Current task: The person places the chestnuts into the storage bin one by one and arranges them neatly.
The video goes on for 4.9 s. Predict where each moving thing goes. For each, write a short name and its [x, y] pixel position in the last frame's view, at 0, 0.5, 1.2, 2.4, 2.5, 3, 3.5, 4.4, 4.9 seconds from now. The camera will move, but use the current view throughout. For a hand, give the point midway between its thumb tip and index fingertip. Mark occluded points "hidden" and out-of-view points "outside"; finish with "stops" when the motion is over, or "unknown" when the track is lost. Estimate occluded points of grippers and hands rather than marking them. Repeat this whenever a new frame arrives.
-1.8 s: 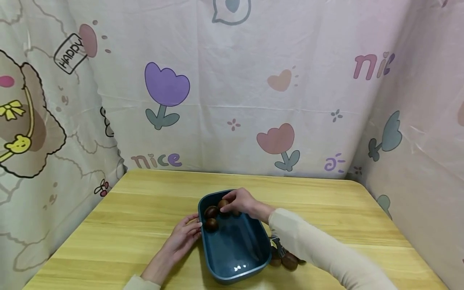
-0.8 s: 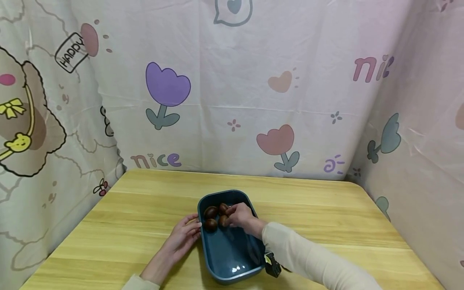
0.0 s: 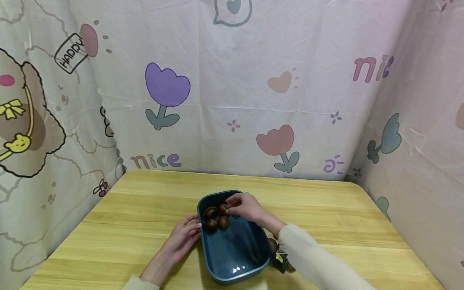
brown chestnut: hidden hidden [308, 246] [307, 243] [307, 241] [299, 229] [284, 217] [250, 202] [233, 205]
right hand: [221, 209] [248, 207] [285, 229] [300, 248] [299, 245] [294, 232] [277, 221] [244, 206] [227, 210]

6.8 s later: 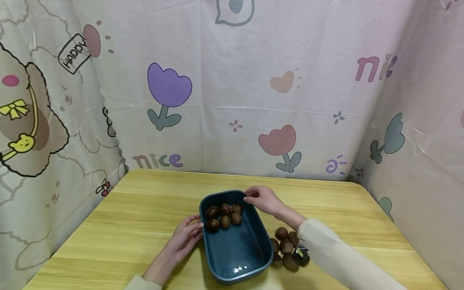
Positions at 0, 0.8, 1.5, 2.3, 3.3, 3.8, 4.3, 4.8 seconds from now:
brown chestnut: [294, 238] [294, 238] [295, 237] [295, 223] [254, 213] [239, 216] [225, 224] [214, 234]
right hand: [241, 198] [286, 228] [292, 242] [289, 229] [251, 215] [235, 218] [220, 227] [208, 239]

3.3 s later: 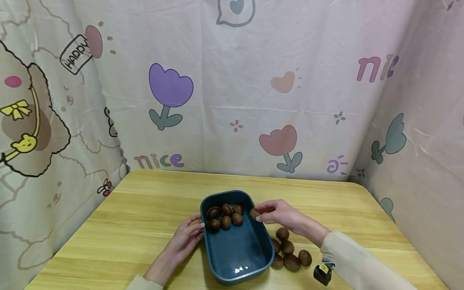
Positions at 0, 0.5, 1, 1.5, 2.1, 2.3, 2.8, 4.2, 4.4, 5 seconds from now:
brown chestnut: [255, 213] [240, 216] [226, 224] [215, 234] [216, 238] stops
right hand: [252, 216] [236, 218] [221, 227] [209, 239] [213, 233] [219, 220] [252, 211] [277, 236] [276, 236] [273, 229]

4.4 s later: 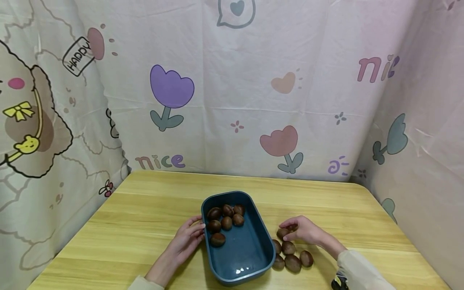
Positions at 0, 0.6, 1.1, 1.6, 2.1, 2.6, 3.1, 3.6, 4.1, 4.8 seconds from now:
brown chestnut: [283, 234] [280, 227] [271, 216] [251, 218] [237, 218] [231, 230] [229, 235] stops
right hand: [278, 236] [274, 230] [265, 218] [245, 221] [230, 223] [223, 234] [227, 240] [239, 215] [265, 226] [269, 249]

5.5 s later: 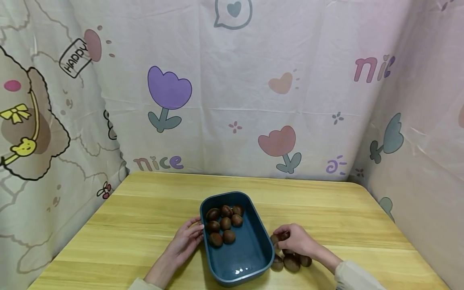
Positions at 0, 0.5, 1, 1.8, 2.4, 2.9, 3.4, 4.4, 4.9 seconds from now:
brown chestnut: [275, 240] [276, 236] [275, 229] [262, 217] [242, 218] [238, 230] stops
right hand: [271, 244] [272, 237] [271, 231] [257, 219] [237, 220] [231, 231] [234, 233] [267, 223] [288, 241]

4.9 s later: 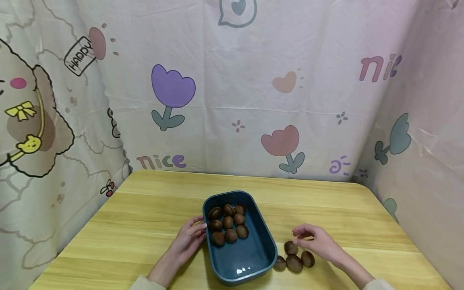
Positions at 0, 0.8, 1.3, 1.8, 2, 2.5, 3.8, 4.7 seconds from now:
brown chestnut: [308, 259] [307, 258] [308, 257] [307, 251] [305, 247] [300, 241] [284, 226] [261, 220]
right hand: [290, 241] [302, 262] [302, 264] [301, 256] [300, 252] [295, 246] [279, 228] [256, 224]

